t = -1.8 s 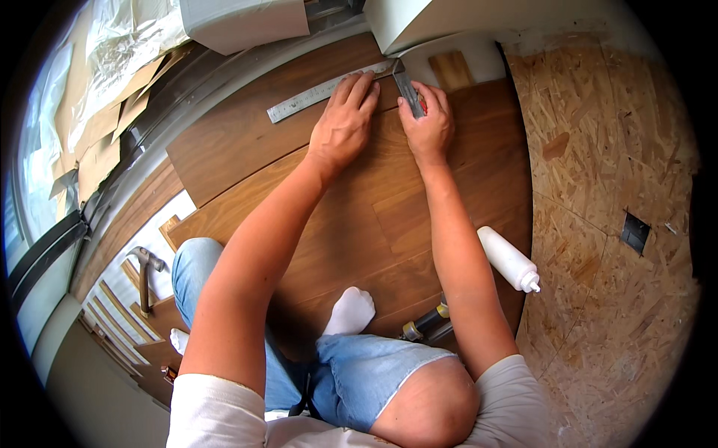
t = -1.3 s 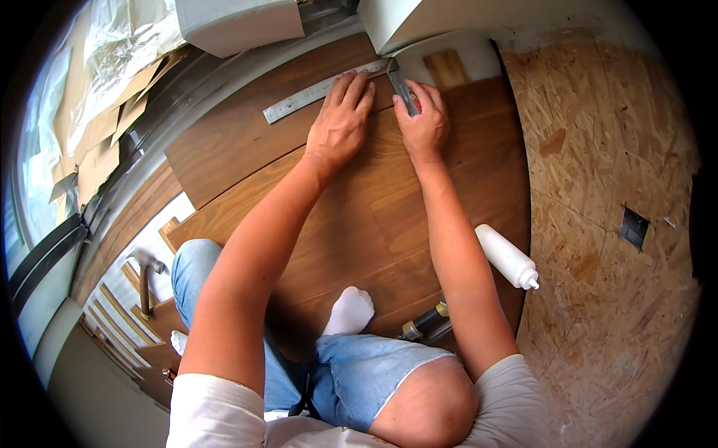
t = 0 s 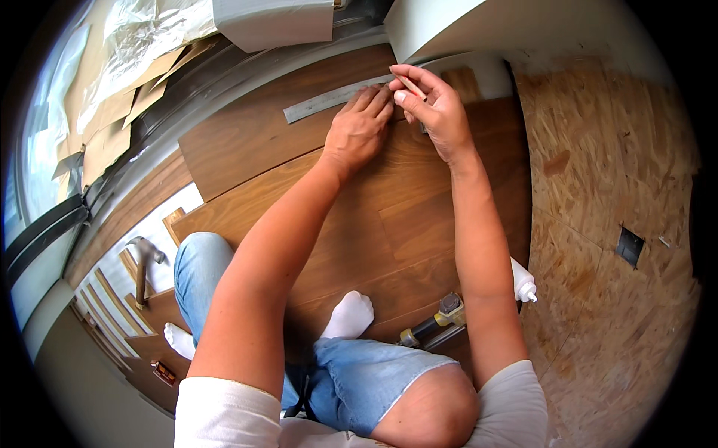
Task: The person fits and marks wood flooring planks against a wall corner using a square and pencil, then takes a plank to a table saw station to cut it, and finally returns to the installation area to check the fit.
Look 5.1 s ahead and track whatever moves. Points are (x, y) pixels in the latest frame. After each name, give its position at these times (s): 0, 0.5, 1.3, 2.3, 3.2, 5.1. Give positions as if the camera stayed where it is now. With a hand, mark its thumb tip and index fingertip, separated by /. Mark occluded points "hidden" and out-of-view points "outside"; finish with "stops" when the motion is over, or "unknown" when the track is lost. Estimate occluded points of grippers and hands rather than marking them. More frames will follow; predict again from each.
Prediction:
steel try square: (342, 96) (336, 97) (333, 96) (349, 94) (390, 196) (385, 198)
brown wood flooring plank: (283, 123) (283, 123) (283, 123) (283, 123) (298, 101) (393, 111)
short pale pencil: (409, 85) (370, 68) hidden (408, 84) hidden hidden
left hand: (382, 119)/(394, 96) (385, 119)/(395, 99) (385, 120)/(393, 101) (388, 120)/(395, 98) (219, 168)/(205, 181) (325, 168)/(302, 171)
right hand: (401, 86)/(394, 73) (360, 66)/(367, 66) (380, 67)/(383, 68) (408, 89)/(407, 79) (431, 215)/(446, 206) (508, 123)/(514, 118)

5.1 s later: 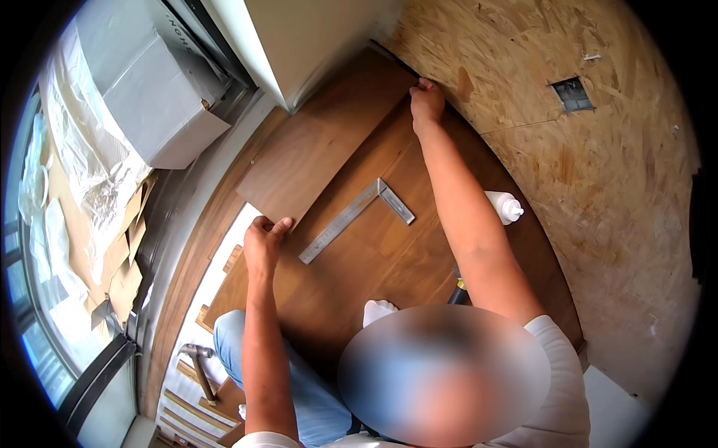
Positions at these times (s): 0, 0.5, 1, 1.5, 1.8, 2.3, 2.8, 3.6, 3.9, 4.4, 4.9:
brown wood flooring plank: (320, 143) (325, 136) (328, 133) (322, 134) (321, 134) (321, 137) (315, 136) (306, 161) (305, 187) (326, 236) (407, 240)
left hand: (290, 219)/(276, 231) (293, 214)/(274, 225) (285, 206)/(270, 216) (260, 200)/(260, 205) (263, 200)/(262, 204) (256, 185)/(263, 185) (266, 187)/(265, 185) (245, 237)/(236, 220) (239, 264)/(223, 242) (259, 322)/(242, 310) (313, 337)/(312, 320)
right hand: (413, 86)/(417, 77) (398, 103)/(404, 86) (398, 104)/(404, 86) (403, 101)/(406, 84) (403, 100)/(406, 83) (402, 98)/(405, 80) (401, 102)/(402, 83) (388, 121)/(394, 135) (382, 157)/(396, 175) (393, 190)/(393, 192) (441, 174)/(422, 137)

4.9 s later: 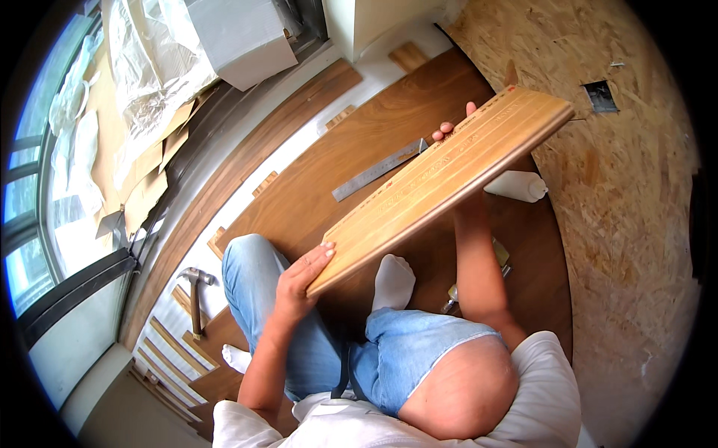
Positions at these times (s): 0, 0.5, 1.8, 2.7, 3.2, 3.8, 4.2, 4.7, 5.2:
steel try square: (384, 167) (384, 167) (384, 167) (384, 167) (384, 167) (384, 167) (383, 168) (370, 180) (332, 146)
brown wood flooring plank: (443, 179) (294, 228) (289, 127) (290, 126) (289, 128) (291, 128) (291, 128) (293, 118) (293, 118)
left hand: (326, 273)/(331, 252) (145, 267)/(188, 221) (225, 178)/(217, 198) (255, 188)/(208, 183) (258, 200)/(207, 183) (260, 200)/(207, 182) (257, 199)/(206, 183) (350, 172)/(343, 136) (300, 127)/(293, 110)
right hand: (480, 133)/(467, 105) (267, 189)/(249, 162) (377, 87)/(370, 80) (370, 88)/(373, 81) (368, 89)/(370, 82) (425, 125)/(424, 119) (428, 171)/(439, 158) (386, 149)/(388, 131) (355, 154)/(341, 169)

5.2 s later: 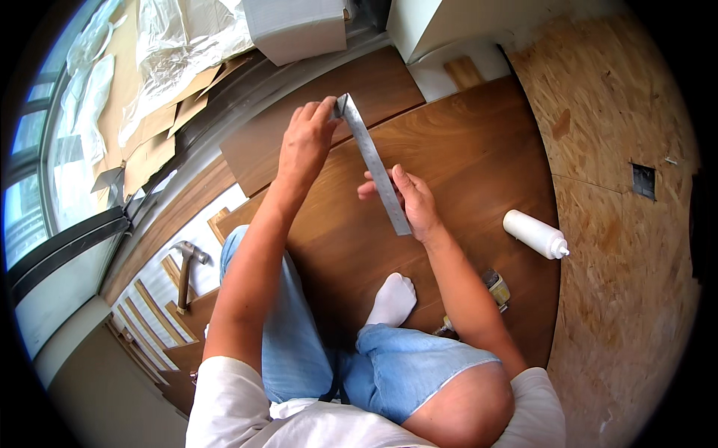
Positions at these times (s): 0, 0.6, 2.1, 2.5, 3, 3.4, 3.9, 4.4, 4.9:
steel try square: (368, 151) (362, 94) (358, 105) stops
short pale pencil: hidden hidden (411, 175) (398, 179) (404, 174) (407, 171) (409, 168) (413, 138) (389, 112)
left hand: (337, 121)/(334, 100) (326, 71)/(323, 57) (341, 84)/(320, 62) (332, 80)/(313, 63) (337, 83)/(317, 63) (340, 83)/(320, 61) (344, 84)/(320, 60) (352, 92)/(319, 62) (352, 93)/(320, 63)
right hand: (392, 168)/(372, 177) (391, 154)/(399, 140) (402, 165)/(401, 150) (390, 167)/(390, 153) (395, 163)/(393, 149) (396, 163)/(394, 150) (398, 160)/(395, 148) (400, 133)/(404, 128) (390, 112)/(396, 108)

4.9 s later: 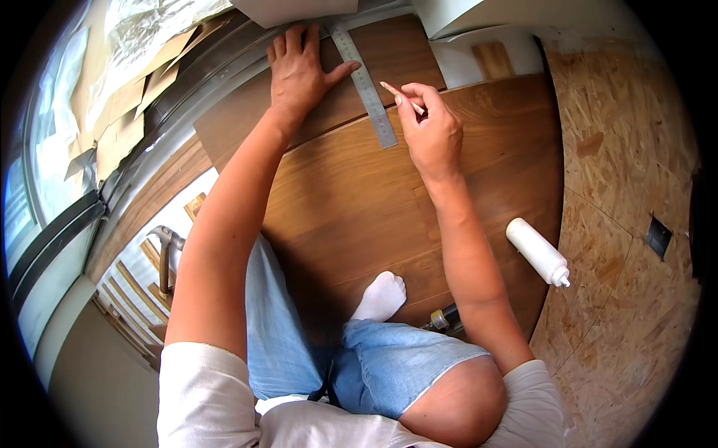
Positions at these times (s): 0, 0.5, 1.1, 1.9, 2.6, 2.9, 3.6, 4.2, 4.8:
steel try square: (360, 78) (361, 77) (360, 78) (365, 161) (416, 199) (407, 200) (419, 193) (416, 194) (350, 293)
brown wood flooring plank: (326, 97) (326, 97) (326, 97) (326, 97) (323, 76) (308, 79) (199, 98) (224, 253) (74, 333)
short pale pencil: (401, 96) (381, 82) (390, 111) (410, 167) (439, 210) (432, 209) (444, 200) (450, 196) (225, 207)
left hand: (354, 64)/(318, 26) (354, 63)/(319, 25) (354, 65)/(316, 26) (318, 145)/(322, 123) (287, 96)/(261, 67) (264, 97)/(240, 67) (182, 233)/(162, 205) (220, 277)/(208, 236) (103, 360)/(78, 309)
right hand: (402, 97)/(409, 92) (389, 90)/(387, 84) (396, 115)/(397, 111) (381, 206)/(403, 176) (415, 229)/(431, 215) (409, 231)/(424, 216) (419, 219)/(435, 204) (429, 212)/(441, 196) (225, 214)/(212, 198)

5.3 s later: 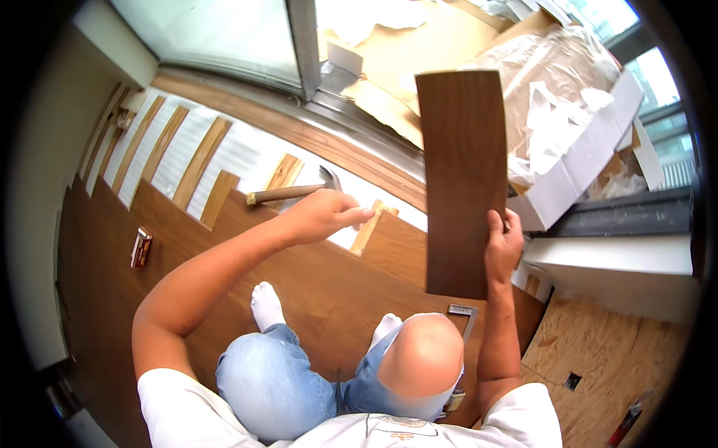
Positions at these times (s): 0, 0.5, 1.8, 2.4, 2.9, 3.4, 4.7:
brown wood flooring plank: (464, 179) (530, 319) hidden hidden hidden hidden hidden
left hand: (365, 213)/(351, 223) (227, 365)/(228, 358) unknown
right hand: (495, 212)/(498, 207) (563, 299)/(569, 313) unknown

